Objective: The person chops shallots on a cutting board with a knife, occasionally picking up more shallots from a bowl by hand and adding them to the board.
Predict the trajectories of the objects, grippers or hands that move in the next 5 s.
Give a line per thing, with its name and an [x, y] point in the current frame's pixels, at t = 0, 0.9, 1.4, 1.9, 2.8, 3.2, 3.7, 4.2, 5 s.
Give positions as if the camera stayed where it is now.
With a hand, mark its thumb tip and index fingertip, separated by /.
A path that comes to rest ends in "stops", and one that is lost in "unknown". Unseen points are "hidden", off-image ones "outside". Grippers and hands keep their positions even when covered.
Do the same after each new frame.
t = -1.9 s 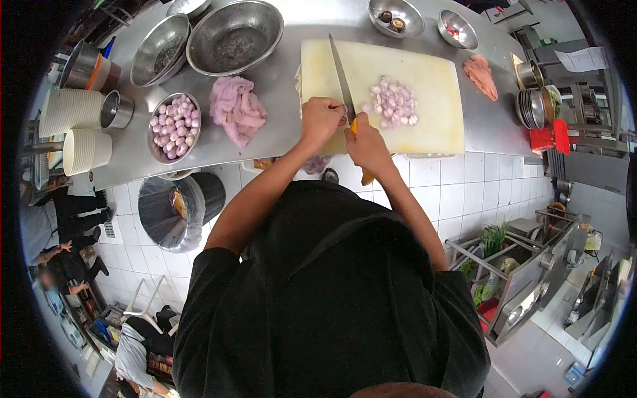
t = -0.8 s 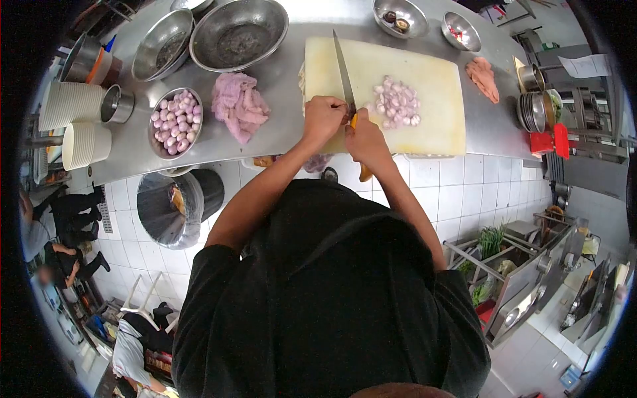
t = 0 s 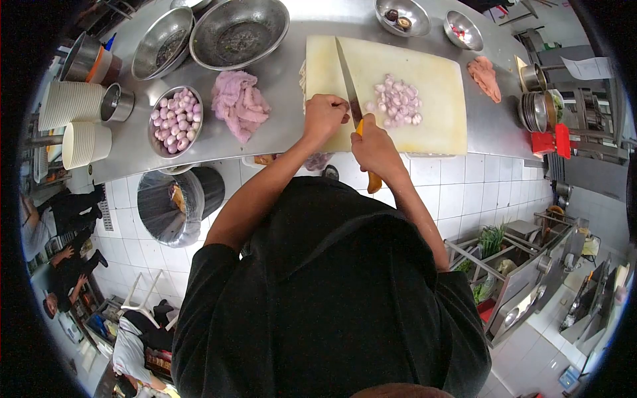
chef's knife with yellow handle: [356, 111] [357, 112] [353, 107] [370, 96] [356, 104] [355, 104] [358, 105] [351, 104] [347, 103]
peeled purple shallot: hidden hidden hidden hidden hidden hidden [164, 115] [339, 105] [339, 108]
left hand: [345, 106]/[346, 107] [346, 105]/[347, 106] [343, 104]/[347, 107] [342, 105]/[340, 99] [177, 121]/[173, 110] [173, 129]/[173, 118] [166, 116]/[163, 111] [339, 108]/[340, 101] [336, 112]/[337, 106]
right hand: [356, 134]/[365, 129] [357, 133]/[366, 129] [350, 131]/[359, 124] [367, 121]/[375, 118] [356, 126]/[362, 119] [354, 126]/[362, 120] [357, 127]/[366, 117] [353, 128]/[363, 115] [346, 125]/[357, 117]

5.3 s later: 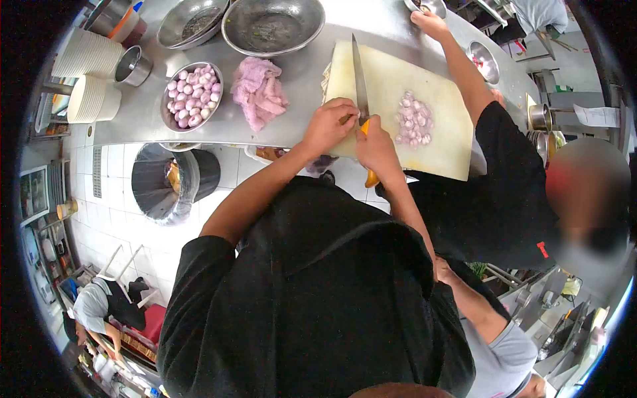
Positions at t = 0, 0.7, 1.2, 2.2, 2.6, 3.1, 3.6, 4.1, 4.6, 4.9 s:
chef's knife with yellow handle: [363, 109] [375, 114] [373, 115] [371, 117] [368, 110] [370, 115] [371, 111] [364, 109] [368, 108] [370, 114]
right hand: [359, 133]/[370, 124] [371, 138]/[382, 130] [371, 137]/[382, 131] [366, 139]/[378, 135] [365, 131]/[376, 125] [367, 133]/[378, 130] [367, 133]/[377, 128] [363, 134]/[372, 128] [364, 133]/[373, 127] [367, 138]/[377, 132]

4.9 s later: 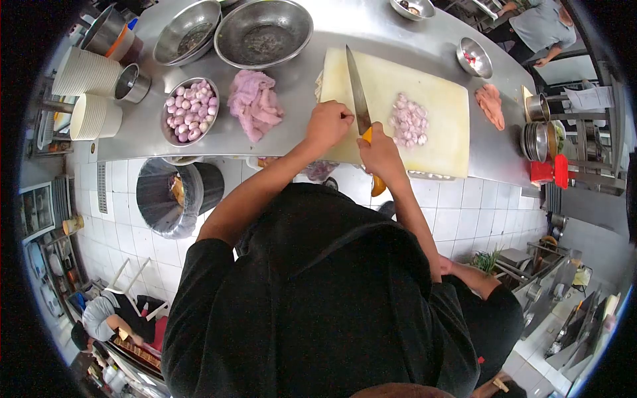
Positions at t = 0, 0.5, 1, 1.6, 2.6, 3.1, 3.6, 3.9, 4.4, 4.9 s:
chef's knife with yellow handle: [363, 118] [361, 118] [364, 122] [360, 118] [369, 114] [361, 126] [384, 111] [378, 110] [374, 110] [370, 111]
left hand: [351, 118]/[349, 115] [352, 116]/[352, 118] [351, 116]/[351, 117] [350, 116]/[351, 118] [349, 119]/[350, 119] [310, 129]/[312, 121] [351, 277]/[358, 242] [370, 293]/[394, 266] [207, 119]/[206, 107] [209, 113]/[213, 101]
right hand: [361, 142]/[371, 136] [360, 141]/[368, 136] [362, 143]/[372, 138] [360, 140]/[368, 136] [366, 133]/[375, 129] [358, 149]/[368, 144] [381, 132]/[391, 126] [372, 130]/[383, 124] [372, 133]/[379, 128] [364, 134]/[375, 124]

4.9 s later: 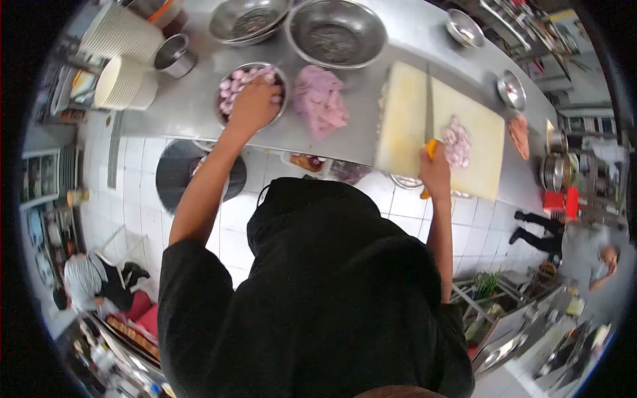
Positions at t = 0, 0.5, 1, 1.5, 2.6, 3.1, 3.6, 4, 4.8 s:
chef's knife with yellow handle: [430, 130] [450, 144] [440, 146] [432, 145] [432, 137] [423, 129] [433, 139] [438, 139] [432, 132]
peeled purple shallot: hidden [272, 80] [411, 125] [417, 128] [419, 129] [419, 130] [430, 132] [425, 128] [422, 131]
left hand: [274, 103]/[278, 91] [272, 88]/[268, 74] [414, 129]/[410, 120] [416, 132]/[416, 123] [416, 132]/[415, 126] [416, 132]/[416, 126] [425, 138]/[430, 133] [421, 135]/[426, 127] [419, 132]/[419, 128]
right hand: [423, 151]/[432, 143] [446, 162]/[452, 155] [439, 163]/[445, 153] [432, 165]/[438, 158] [432, 157]/[436, 155] [419, 150]/[427, 146] [431, 160]/[437, 156] [436, 160]/[442, 155] [431, 152]/[436, 150]

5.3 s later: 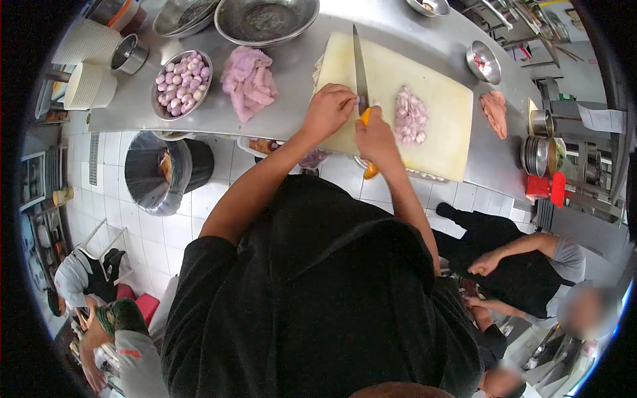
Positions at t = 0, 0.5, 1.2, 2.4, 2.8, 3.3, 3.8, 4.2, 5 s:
chef's knife with yellow handle: [363, 99] [369, 103] [368, 102] [366, 110] [364, 111] [364, 110] [369, 116] [361, 107] [367, 110]
right hand: [361, 120]/[372, 117] [367, 124]/[375, 122] [365, 122]/[376, 122] [363, 133]/[371, 131] [360, 134]/[369, 130] [361, 134]/[370, 130] [369, 140]/[376, 137] [357, 127]/[365, 125] [364, 131]/[371, 130]

